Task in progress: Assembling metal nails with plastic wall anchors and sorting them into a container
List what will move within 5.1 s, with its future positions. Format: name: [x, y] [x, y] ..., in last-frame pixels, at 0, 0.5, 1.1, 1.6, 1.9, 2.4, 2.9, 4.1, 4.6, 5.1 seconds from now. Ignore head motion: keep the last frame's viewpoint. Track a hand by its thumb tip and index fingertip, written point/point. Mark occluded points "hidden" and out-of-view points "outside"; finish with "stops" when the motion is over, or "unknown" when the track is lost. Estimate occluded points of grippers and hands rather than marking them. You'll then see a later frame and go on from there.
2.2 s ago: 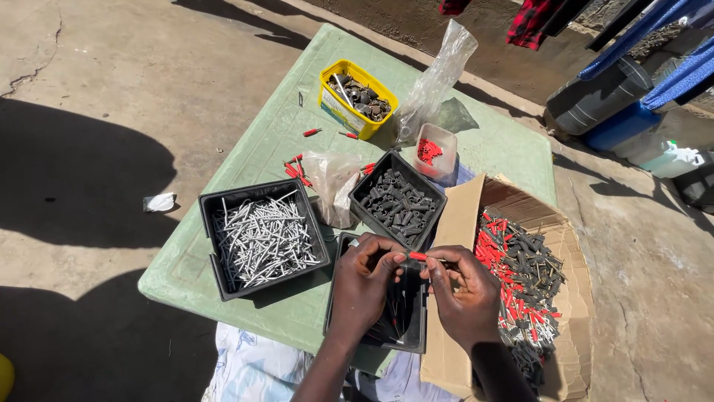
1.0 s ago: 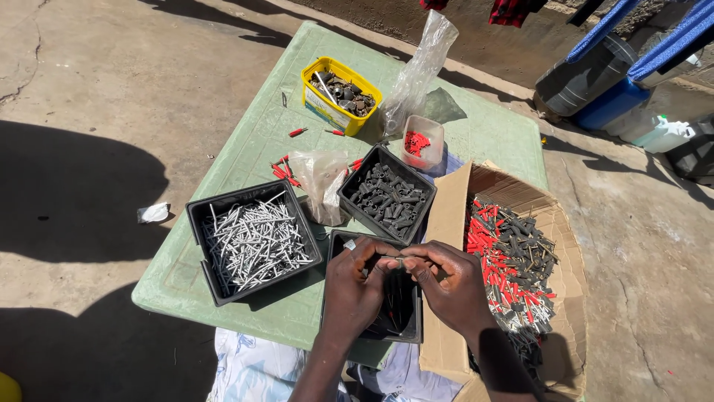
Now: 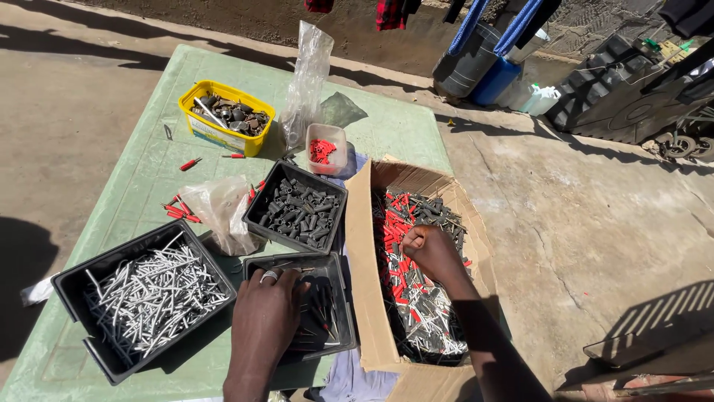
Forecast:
nail with red plastic plug: [411, 238] [328, 275] [325, 275] [325, 286] [323, 287] [324, 286] [323, 287] [328, 280] [328, 281] [322, 296]
black plastic anchor sleeve: hidden [318, 275] [315, 272] [281, 221] hidden hidden hidden hidden hidden hidden
black plastic anchor sleeve: hidden hidden hidden hidden hidden hidden hidden [312, 277] [312, 277] [311, 294]
left hand: [302, 287]/[297, 277] [328, 277]/[329, 264] [324, 273]/[320, 269] [277, 226]/[280, 219] [270, 195]/[273, 193] [278, 222]/[276, 224] [290, 195]/[284, 193] [313, 283]/[316, 270] [315, 282]/[318, 271] [305, 298]/[313, 286]
right hand: [404, 249]/[405, 250] [339, 280]/[326, 276] [332, 283]/[330, 281] [331, 291]/[336, 290] [329, 296]/[335, 292] [330, 294]/[336, 292] [331, 294]/[335, 291] [336, 286]/[329, 284] [336, 283]/[331, 283] [331, 296]/[323, 296]

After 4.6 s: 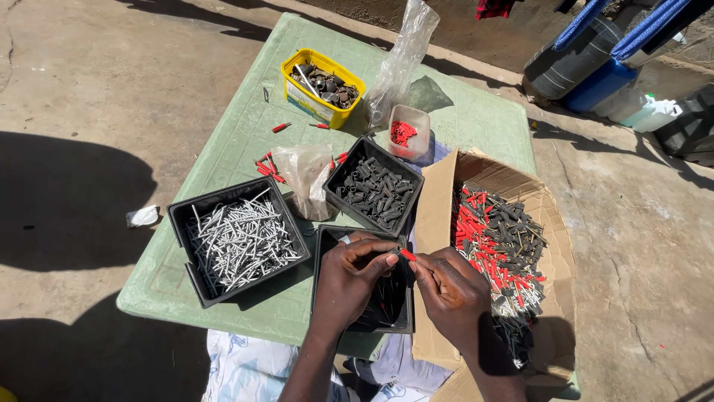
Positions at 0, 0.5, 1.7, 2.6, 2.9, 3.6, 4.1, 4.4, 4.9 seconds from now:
nail with red plastic plug: [411, 257] [399, 271] [397, 270] hidden hidden hidden hidden hidden hidden
black plastic anchor sleeve: [394, 250] [387, 267] [388, 269] hidden hidden hidden hidden hidden hidden
nail with red plastic plug: hidden hidden hidden [496, 222] [504, 222] [414, 276] [422, 276] [407, 270] [426, 254]
left hand: [397, 255]/[400, 246] [381, 269]/[390, 260] [382, 276]/[396, 265] [381, 282]/[373, 279] [379, 269]/[372, 269] [414, 269]/[417, 274] [417, 267]/[409, 254] [363, 177]/[361, 177] [365, 177]/[372, 168]
right hand: [418, 261]/[413, 259] [408, 273]/[400, 271] [403, 273]/[392, 271] [496, 225]/[495, 232] [514, 227]/[510, 229] [418, 276]/[417, 278] [424, 282]/[419, 276] [420, 275]/[416, 277] [441, 261]/[436, 258]

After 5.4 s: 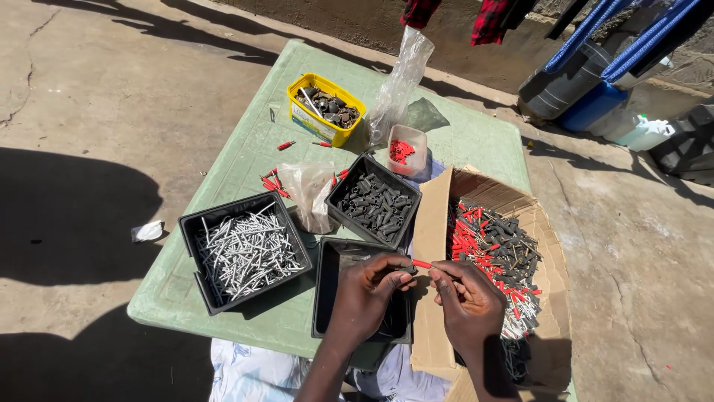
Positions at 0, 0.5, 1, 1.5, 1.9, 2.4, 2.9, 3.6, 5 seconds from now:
nail with red plastic plug: [425, 266] [413, 274] [410, 279] [402, 286] [400, 290] [400, 288] [411, 278] [407, 288] [378, 268]
black plastic anchor sleeve: [407, 269] [395, 270] [395, 273] [388, 282] [385, 287] [386, 283] [399, 276] [396, 285] [364, 266]
left hand: [408, 271]/[415, 268] [394, 274]/[397, 261] [376, 289]/[396, 264] [382, 288]/[391, 277] [373, 293]/[392, 287] [388, 267]/[392, 281] [397, 273]/[407, 268] [403, 282]/[411, 283] [364, 270]/[369, 266]
right hand: [439, 272]/[433, 267] [423, 278]/[420, 279] [416, 283]/[419, 294] [412, 290]/[412, 298] [409, 294]/[410, 299] [408, 290]/[404, 294] [418, 283]/[415, 284] [417, 284]/[405, 289] [431, 281]/[429, 273]

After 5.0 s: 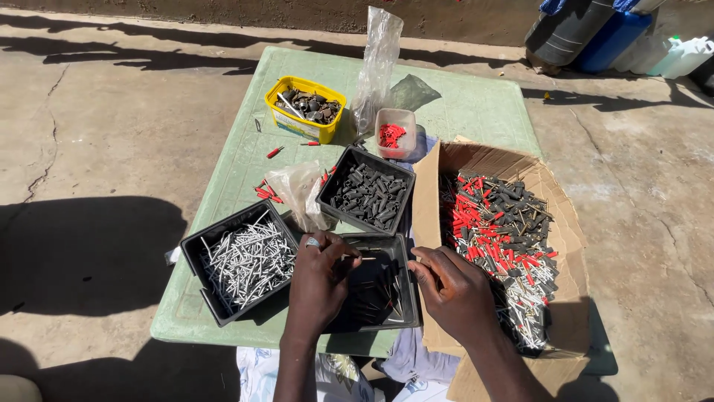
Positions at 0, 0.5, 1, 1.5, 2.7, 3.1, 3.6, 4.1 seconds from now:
nail with red plastic plug: hidden hidden hidden [508, 204] [440, 268] [442, 269] [419, 247] [399, 253]
left hand: [353, 261]/[356, 257] [358, 271]/[353, 266] [352, 265]/[348, 259] [348, 261]/[344, 256] [323, 180]/[330, 178] [346, 166]/[343, 171] [378, 248]/[379, 240] [373, 256]/[377, 250]
right hand: [416, 263]/[413, 255] [425, 263]/[421, 256] [494, 221]/[489, 214] [508, 202]/[509, 197] [446, 266]/[448, 266] [447, 268]/[447, 267] [428, 253]/[428, 247] [411, 254]/[408, 251]

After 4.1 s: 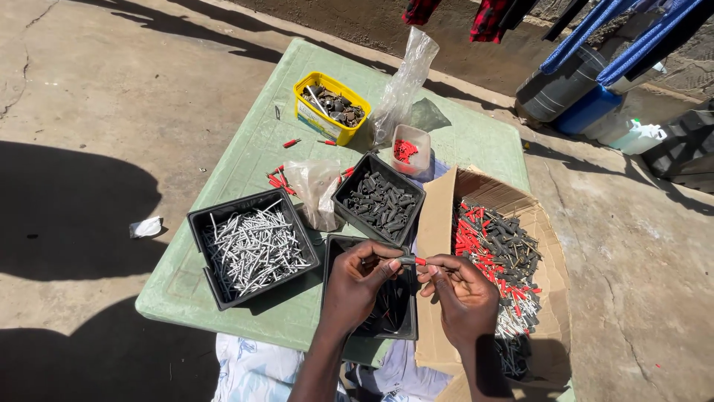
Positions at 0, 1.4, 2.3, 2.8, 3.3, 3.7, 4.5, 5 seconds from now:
nail with red plastic plug: [423, 262] [415, 279] [413, 281] [416, 276] [416, 276] [411, 276] [403, 277] [399, 277]
black plastic anchor sleeve: [406, 260] [400, 276] [403, 277] [401, 271] [401, 272] [399, 273] [392, 272] [391, 274]
left hand: [399, 261]/[402, 256] [408, 274]/[407, 280] [407, 271]/[406, 281] [405, 277]/[412, 262] [410, 274]/[414, 270] [402, 269]/[410, 270] [393, 265]/[402, 269] [392, 274]/[400, 266]
right hand: [433, 266]/[429, 262] [416, 279]/[412, 279] [423, 284]/[422, 292] [429, 280]/[427, 288] [423, 282]/[419, 279] [418, 281]/[415, 283] [412, 286]/[401, 279] [411, 281]/[401, 274]

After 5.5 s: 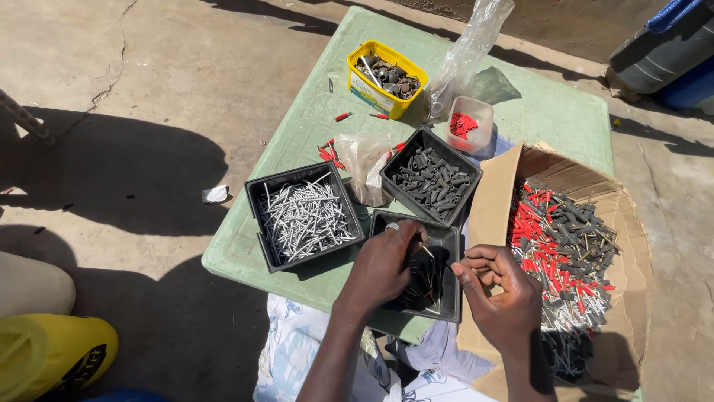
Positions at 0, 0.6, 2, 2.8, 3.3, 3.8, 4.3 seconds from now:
nail with red plastic plug: hidden hidden [548, 206] [544, 194] [453, 235] [456, 237] [442, 246]
black plastic anchor sleeve: hidden hidden hidden [445, 182] [434, 235] [437, 234] [433, 247]
left hand: [398, 265]/[419, 235] [413, 247]/[414, 237] [422, 228]/[417, 224] [444, 187]/[455, 179] [430, 231]/[433, 232] [426, 231]/[431, 232] [422, 235]/[427, 239]
right hand: [457, 268]/[468, 256] [496, 256]/[503, 248] [560, 219]/[550, 205] [550, 201]/[549, 197] [468, 239]/[454, 231] [467, 242]/[460, 237] [448, 251]/[440, 244]

